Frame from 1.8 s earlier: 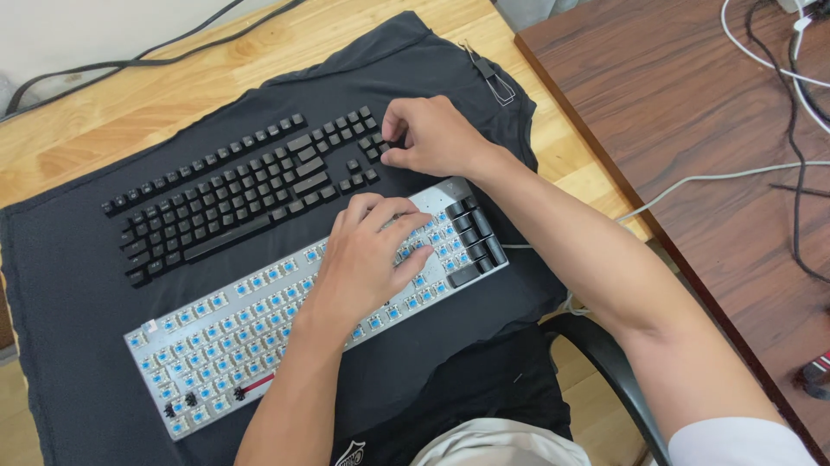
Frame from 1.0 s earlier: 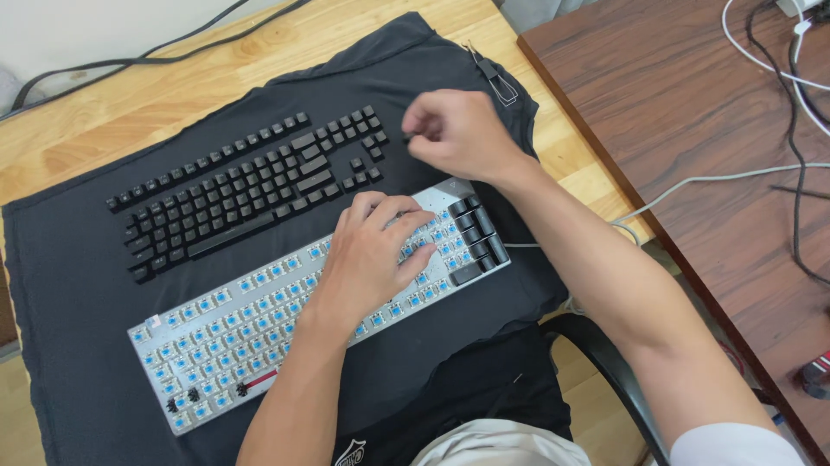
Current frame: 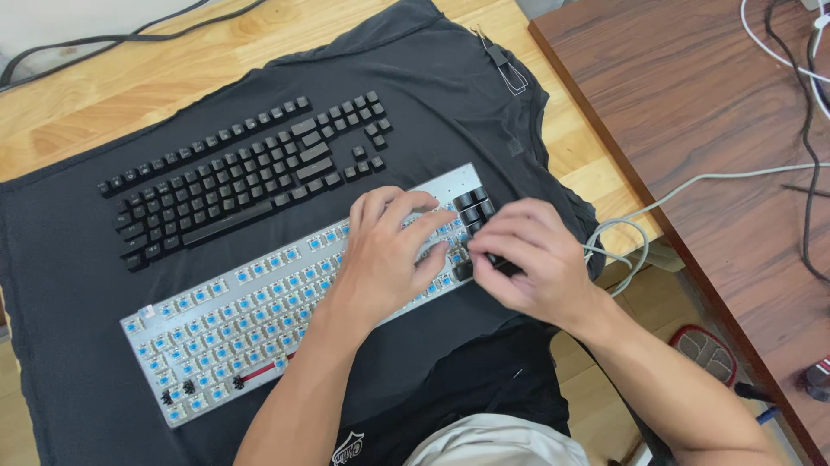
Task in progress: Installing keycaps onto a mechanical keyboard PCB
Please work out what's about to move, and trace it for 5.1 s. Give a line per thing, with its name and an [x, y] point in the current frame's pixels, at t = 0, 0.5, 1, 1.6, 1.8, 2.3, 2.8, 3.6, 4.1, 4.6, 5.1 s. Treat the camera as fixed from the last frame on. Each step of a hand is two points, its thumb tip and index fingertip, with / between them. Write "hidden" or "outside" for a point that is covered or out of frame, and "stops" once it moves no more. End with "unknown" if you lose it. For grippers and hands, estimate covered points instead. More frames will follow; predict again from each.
black keycap: [384, 124] [384, 124] [384, 124] [384, 124] [384, 124] [382, 116] [456, 179] [459, 237] stops
left hand: [439, 244]/[450, 217] [442, 244]/[450, 220] [433, 249]/[437, 213] [436, 250]/[437, 211] [434, 248]/[437, 212] [434, 247]/[437, 211] [439, 238]/[441, 202] [445, 237]/[443, 208] [443, 240]/[448, 206] [434, 255]/[436, 207] [435, 254]/[438, 206]
right hand: [473, 248]/[474, 251] [479, 250]/[475, 257] [477, 258]/[472, 254] [440, 177]/[436, 174] [397, 125]/[399, 119] [390, 118]/[387, 112] [460, 177]/[463, 174] [468, 235]/[467, 237] [465, 249]/[461, 240] [464, 245]/[464, 242] [391, 112]/[388, 91]

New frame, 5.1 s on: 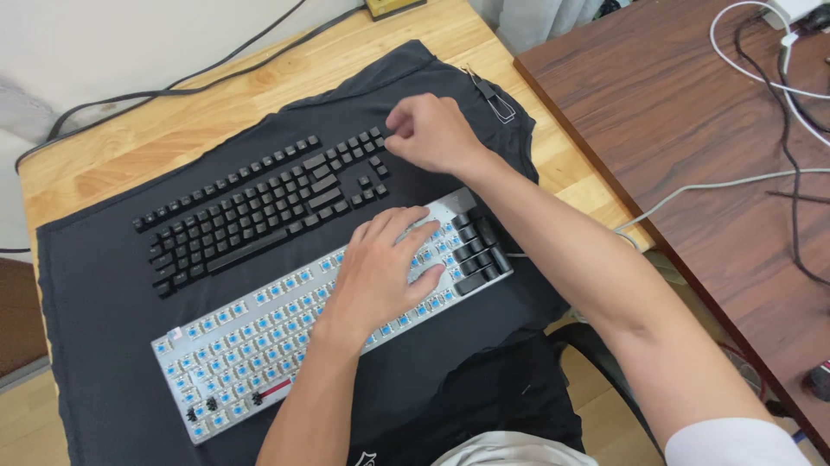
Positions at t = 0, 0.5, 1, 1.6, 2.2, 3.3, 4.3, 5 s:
black keycap: [380, 142] [380, 138] [449, 195] [451, 241] stops
black keycap: [375, 132] [375, 132] [375, 132] [375, 132] [375, 132] [375, 132] [395, 129] [447, 222]
right hand: [393, 144]/[390, 126] [388, 140]/[383, 131] [451, 198]/[452, 188] [458, 238]/[455, 239] [458, 253]/[453, 242] [401, 155]/[397, 148] [395, 137]/[394, 127] [451, 227]/[447, 218]

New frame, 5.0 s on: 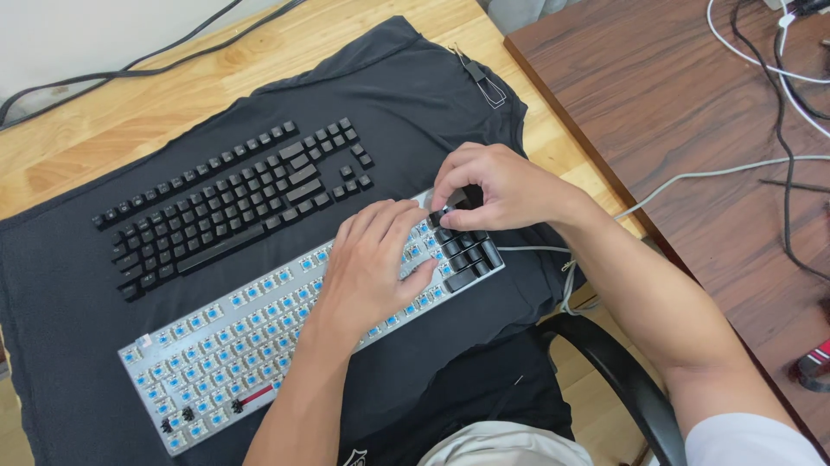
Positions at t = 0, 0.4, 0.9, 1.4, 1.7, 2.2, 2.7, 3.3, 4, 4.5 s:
black keycap: [366, 160] [366, 160] [366, 160] [366, 160] [366, 160] [366, 160] [366, 160] [369, 150] [442, 252] [446, 269]
left hand: [433, 263]/[424, 211] [432, 263]/[426, 213] [431, 263]/[424, 211] [432, 263]/[425, 211] [432, 263]/[424, 210] [423, 266]/[406, 203] [420, 267]/[405, 207] [424, 268]/[405, 206] [422, 258]/[421, 219] [436, 280]/[420, 230]
right hand: [441, 222]/[437, 212] [440, 224]/[438, 217] [437, 219]/[441, 219] [436, 218]/[441, 219] [438, 219]/[445, 219] [434, 221]/[441, 220] [383, 151]/[385, 153] [374, 152]/[374, 144] [453, 255]/[439, 245] [447, 279]/[448, 279]

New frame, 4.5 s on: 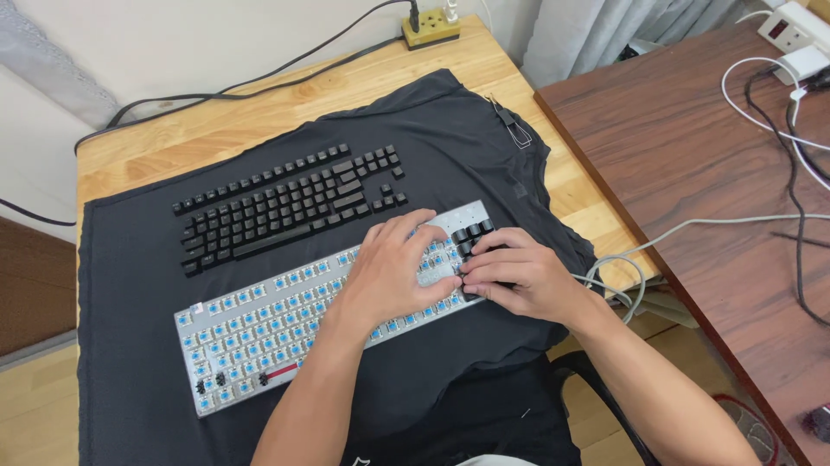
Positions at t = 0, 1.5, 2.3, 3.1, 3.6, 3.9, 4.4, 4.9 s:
black keycap: [397, 171] [397, 171] [395, 169] [412, 162] [455, 237] [452, 265] stops
left hand: [454, 285]/[443, 241] [466, 284]/[443, 237] [460, 284]/[444, 239] [428, 237]/[431, 232] [437, 238]/[432, 227] [437, 239]/[432, 227] [439, 247]/[435, 227] [448, 262]/[437, 229]
right hand: [463, 284]/[464, 283] [470, 245]/[470, 239] [395, 174]/[401, 152] [415, 166]/[412, 157] [458, 240]/[458, 238] [459, 264]/[459, 264] [453, 285]/[453, 266] [453, 278]/[454, 263]

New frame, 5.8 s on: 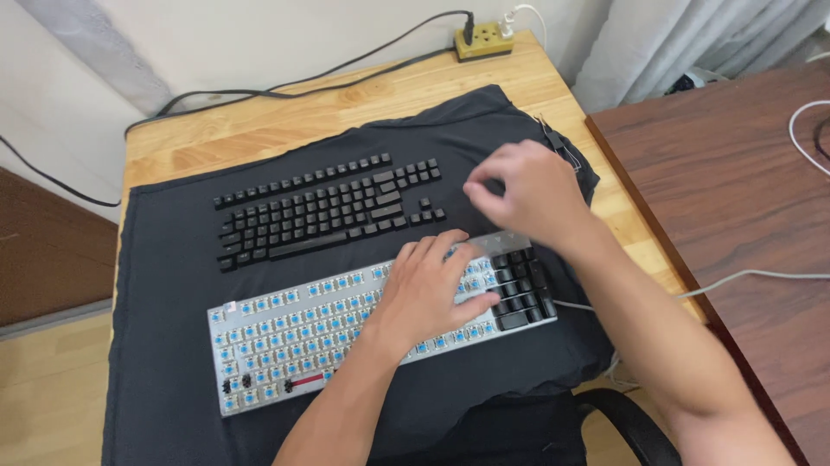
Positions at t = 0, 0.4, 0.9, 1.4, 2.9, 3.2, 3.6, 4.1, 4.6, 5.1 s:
black keycap: [434, 173] [434, 173] [434, 173] [448, 166] [490, 274] stops
black keycap: [432, 163] [432, 163] [432, 163] [432, 163] [432, 163] [432, 163] [432, 163] [432, 163] [433, 163] [468, 189]
left hand: [490, 299]/[477, 257] [500, 320]/[480, 254] [497, 319]/[480, 254] [495, 316]/[479, 254] [478, 273]/[475, 250] [474, 275]/[476, 250] [473, 275]/[481, 260] [483, 281]/[479, 263] [482, 274]/[479, 264] [467, 259]/[468, 245]
right hand: [471, 189]/[477, 186] [449, 170]/[443, 147] [437, 178]/[436, 171] [451, 172]/[451, 163] [490, 301]/[491, 286] [488, 298]/[492, 286] [486, 282]/[500, 282] [445, 178]/[438, 155] [438, 167]/[433, 155] [475, 197]/[474, 186]

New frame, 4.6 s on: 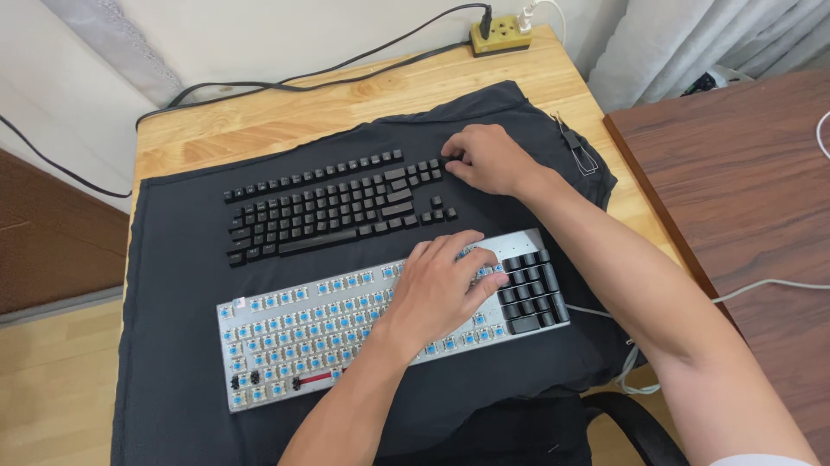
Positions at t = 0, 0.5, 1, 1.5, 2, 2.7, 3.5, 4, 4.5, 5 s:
black keycap: [446, 160] [483, 189] [513, 264] [502, 265] stops
black keycap: [451, 212] [451, 212] [451, 212] [451, 212] [451, 212] [451, 212] [451, 213] [501, 301] [502, 332] [499, 332]
left hand: [496, 276]/[492, 266] [480, 260]/[481, 246] [485, 260]/[482, 244] [491, 267]/[480, 245] [485, 271]/[481, 244] [481, 321]/[473, 273] [484, 340]/[481, 336] stops
right hand: [452, 165]/[446, 153] [490, 198]/[490, 186] [517, 270]/[514, 261] [505, 273]/[503, 263] [502, 265]/[502, 262] [499, 265]/[499, 262] [456, 218]/[454, 209] [504, 310]/[503, 297] [508, 337]/[503, 326] [507, 338]/[506, 335]

